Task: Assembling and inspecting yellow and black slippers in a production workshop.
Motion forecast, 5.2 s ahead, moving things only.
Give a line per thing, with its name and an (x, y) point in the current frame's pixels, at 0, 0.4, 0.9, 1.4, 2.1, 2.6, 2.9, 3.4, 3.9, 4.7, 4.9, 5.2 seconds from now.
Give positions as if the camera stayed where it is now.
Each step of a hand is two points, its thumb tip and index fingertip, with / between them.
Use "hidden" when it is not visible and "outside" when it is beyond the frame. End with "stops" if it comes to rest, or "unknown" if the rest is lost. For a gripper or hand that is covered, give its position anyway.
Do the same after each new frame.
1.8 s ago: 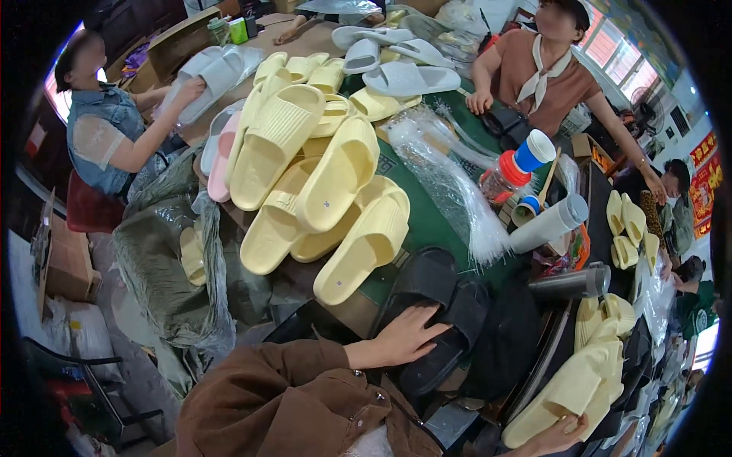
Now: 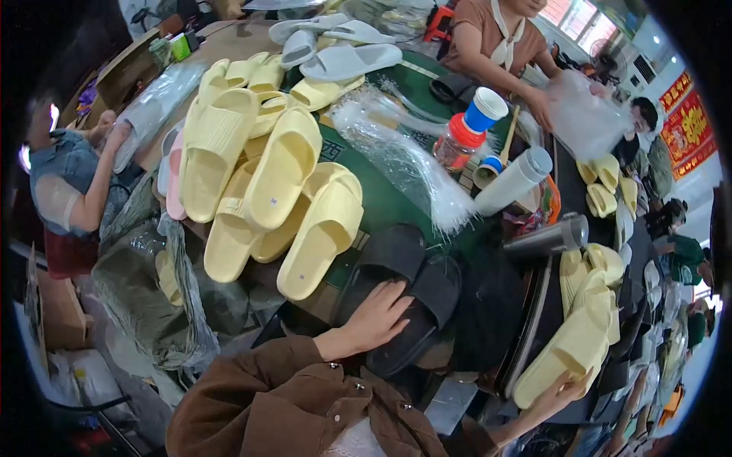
pair of yellow slippers: (571, 350) (566, 355) (568, 355) (578, 365) (513, 354) (525, 367) (528, 369) (532, 371) (536, 367) (542, 368) stops
left hand: (405, 322)/(411, 299) (396, 316)/(399, 294) (384, 311)/(389, 291) (382, 312)/(387, 291) (382, 311)/(385, 288) (380, 309)/(382, 284) (381, 309)/(382, 284) (381, 309)/(383, 284) (380, 310)/(382, 285) (385, 318)/(394, 292) (387, 318)/(397, 292) (389, 317)/(400, 292)
right hand: (571, 373)/(592, 370) (558, 378)/(575, 377) (571, 371)/(570, 372) (578, 393)/(587, 383) (525, 374)/(541, 351) (543, 382)/(550, 363) (540, 384)/(546, 366) (543, 385)/(548, 369) (547, 379)/(564, 364) (452, 304)/(452, 291) (436, 263)/(434, 255) (425, 247)/(425, 242)

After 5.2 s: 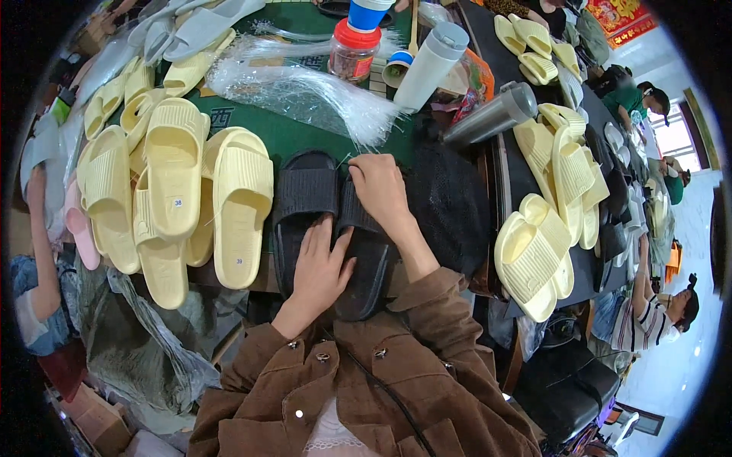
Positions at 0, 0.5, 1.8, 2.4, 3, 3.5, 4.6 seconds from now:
left hand: (348, 259)/(347, 229) (350, 268)/(354, 237) (355, 164)/(359, 155) (360, 163)/(369, 132) (362, 142)/(368, 132) (362, 137)/(367, 129) (361, 138)/(366, 125)
right hand: (354, 170)/(354, 165) (357, 174)/(357, 150) (382, 153)/(390, 148) (378, 149)/(383, 151) (389, 144)/(392, 142) (380, 145)/(380, 134) (400, 139)/(393, 134)

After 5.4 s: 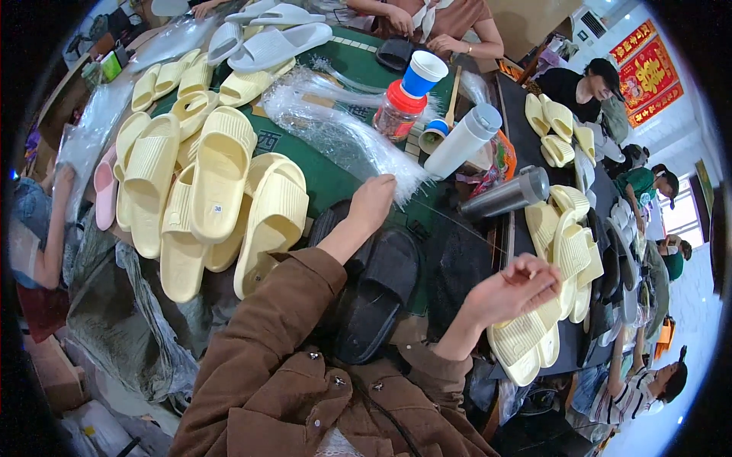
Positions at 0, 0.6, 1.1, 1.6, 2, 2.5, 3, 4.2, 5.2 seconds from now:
black slipper: (326, 228) (326, 228) (326, 228) (326, 228) (326, 228) (326, 228) (334, 258) stops
thin clear plastic tie: (460, 224) (487, 290) (459, 302) (439, 311) (425, 320) (387, 334) (364, 304) hidden hidden
left hand: (389, 195)/(395, 183) (382, 198)/(390, 183) (383, 197)/(398, 178) (417, 316)/(428, 298) (351, 295)/(363, 286) (336, 306)/(344, 290) (352, 305)/(338, 263) (360, 287)/(349, 269) (361, 284)/(352, 264)
right hand: (553, 275)/(546, 270) (563, 392)/(602, 375) (468, 321)/(466, 309) (472, 318)/(469, 312) (537, 348)/(539, 347) (449, 319)/(452, 306) (383, 315)/(382, 300) (358, 310)/(369, 284) (377, 236)/(386, 247)

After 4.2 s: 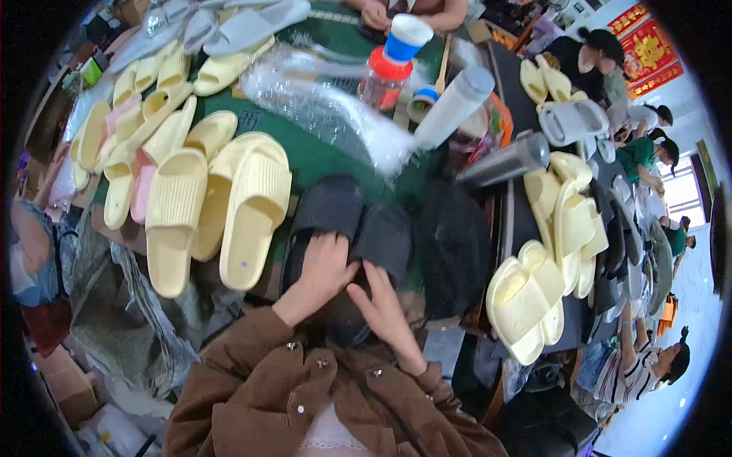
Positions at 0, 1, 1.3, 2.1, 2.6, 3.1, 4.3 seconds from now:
black slipper: (323, 232) (318, 230) (320, 229) (309, 234) (308, 238) (320, 234) (336, 268)
black slipper: (375, 263) (366, 280) stops
thin clear plastic tie: hidden hidden hidden hidden hidden (353, 189) (370, 169)
left hand: (354, 264)/(342, 245) (355, 260)/(345, 240) (356, 262)/(345, 247) (354, 261)/(340, 232) (337, 228)/(344, 213) (335, 238)/(340, 225) (366, 179)/(363, 174)
right hand: (352, 288)/(363, 260) (369, 210)/(379, 221) (369, 209)/(374, 215) (362, 178)/(361, 180) (351, 182)/(349, 173) (353, 184)/(352, 183) (373, 170)/(372, 171)

